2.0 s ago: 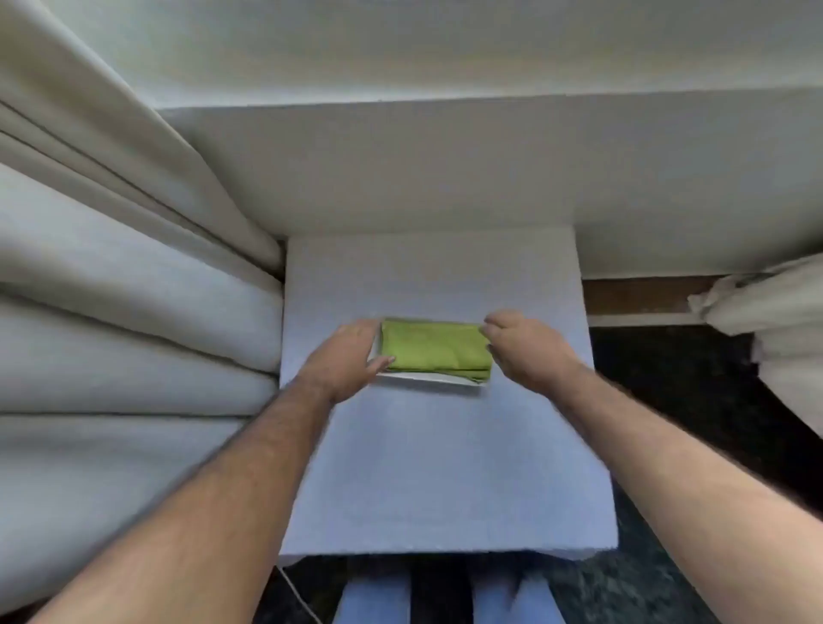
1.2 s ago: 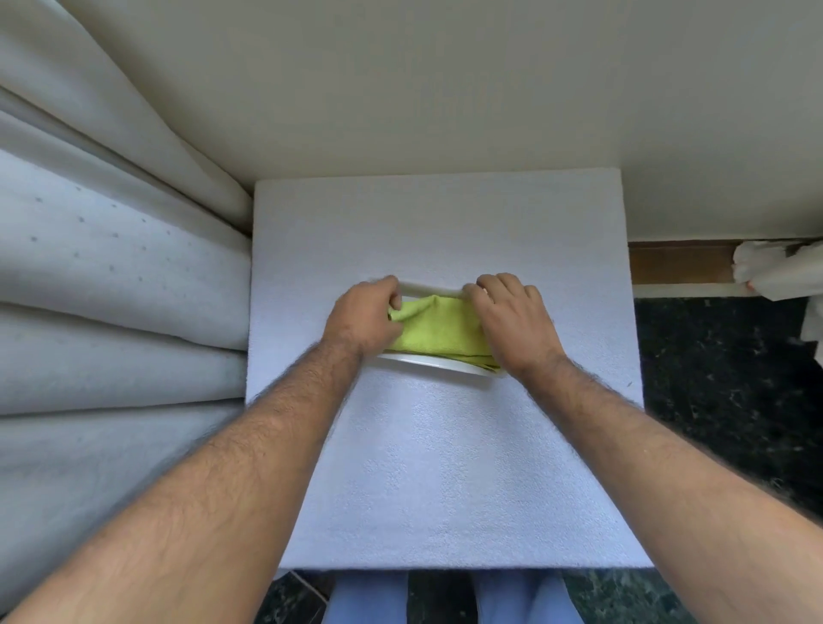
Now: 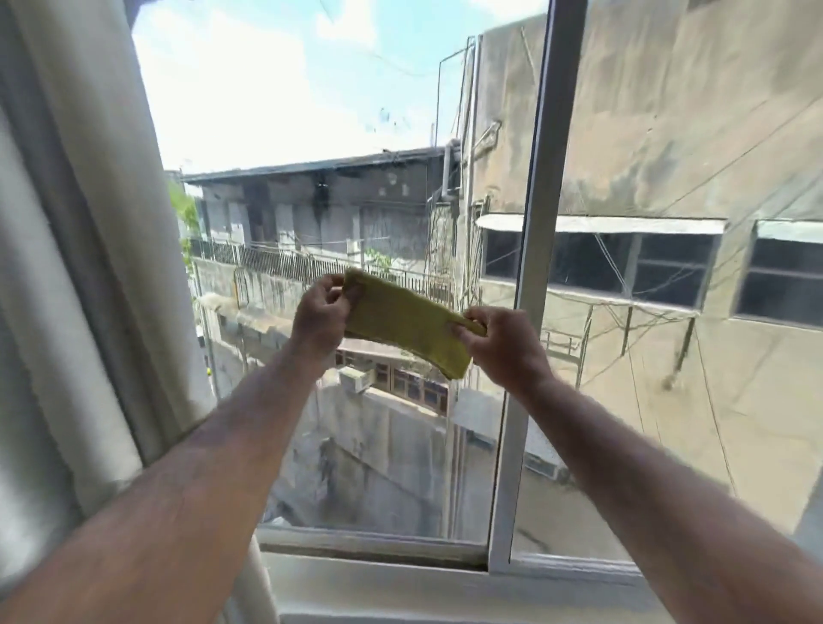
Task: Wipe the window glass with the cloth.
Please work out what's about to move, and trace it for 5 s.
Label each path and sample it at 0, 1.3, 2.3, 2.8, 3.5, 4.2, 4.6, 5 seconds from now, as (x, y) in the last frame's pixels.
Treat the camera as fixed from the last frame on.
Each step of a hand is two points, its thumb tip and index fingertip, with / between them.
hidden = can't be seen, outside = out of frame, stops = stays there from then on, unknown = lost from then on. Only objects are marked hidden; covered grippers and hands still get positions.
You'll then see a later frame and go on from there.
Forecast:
folded green cloth: (406, 322) (350, 146) (394, 176) (391, 205) (385, 138) (377, 138) (382, 157) (430, 190)
left hand: (355, 289)/(356, 284) (386, 151)/(359, 113) (435, 191)/(412, 152) (434, 222)/(407, 179) (440, 147)/(398, 102) (435, 135)/(386, 97) (431, 170)/(392, 126) (473, 234)/(456, 178)
right hand: (453, 326)/(457, 331) (512, 156)/(565, 108) (513, 157)/(566, 107) (512, 158)/(562, 107) (513, 155)/(564, 106) (514, 154)/(565, 106) (516, 152)/(565, 107) (531, 147)/(564, 107)

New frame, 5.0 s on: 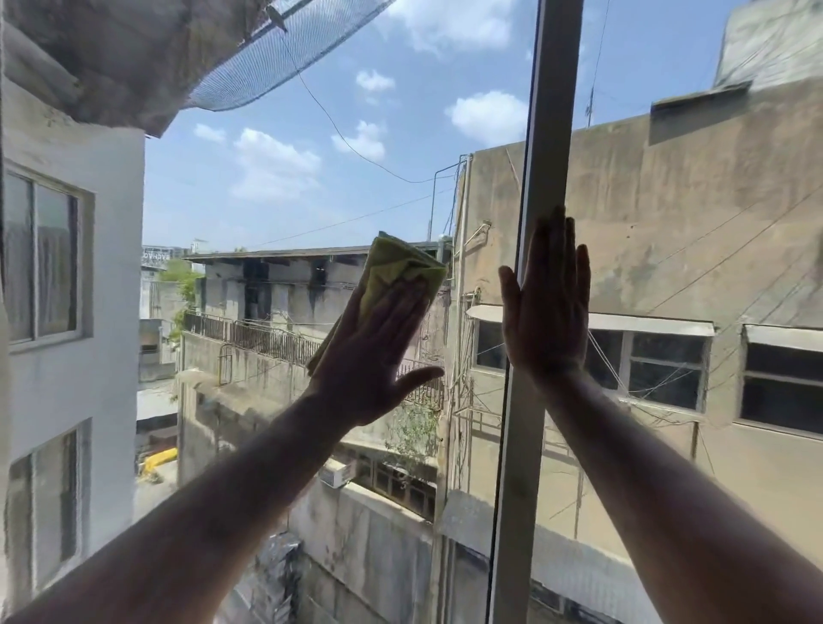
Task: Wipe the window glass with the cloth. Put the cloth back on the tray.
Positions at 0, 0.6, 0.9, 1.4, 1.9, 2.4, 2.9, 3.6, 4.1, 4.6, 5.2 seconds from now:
folded green cloth: (382, 309) (387, 317) (399, 237) (383, 246) (321, 262) (352, 271) (329, 323) (344, 318) (345, 465) outside outside
left hand: (439, 369)/(420, 294) (446, 361)/(420, 294) (445, 269)/(425, 214) (437, 267)/(411, 215) (374, 283)/(348, 231) (409, 294)/(378, 239) (328, 278)/(348, 266) (346, 273)/(330, 240) (283, 418)/(266, 423) outside outside
right hand: (514, 263)/(554, 219) (516, 264)/(557, 219) (516, 265)/(554, 220) (515, 263)/(554, 218) (521, 263)/(556, 217) (520, 263)/(555, 218) (513, 263)/(555, 216) (473, 273)/(542, 214) (407, 506)/(411, 502) outside outside

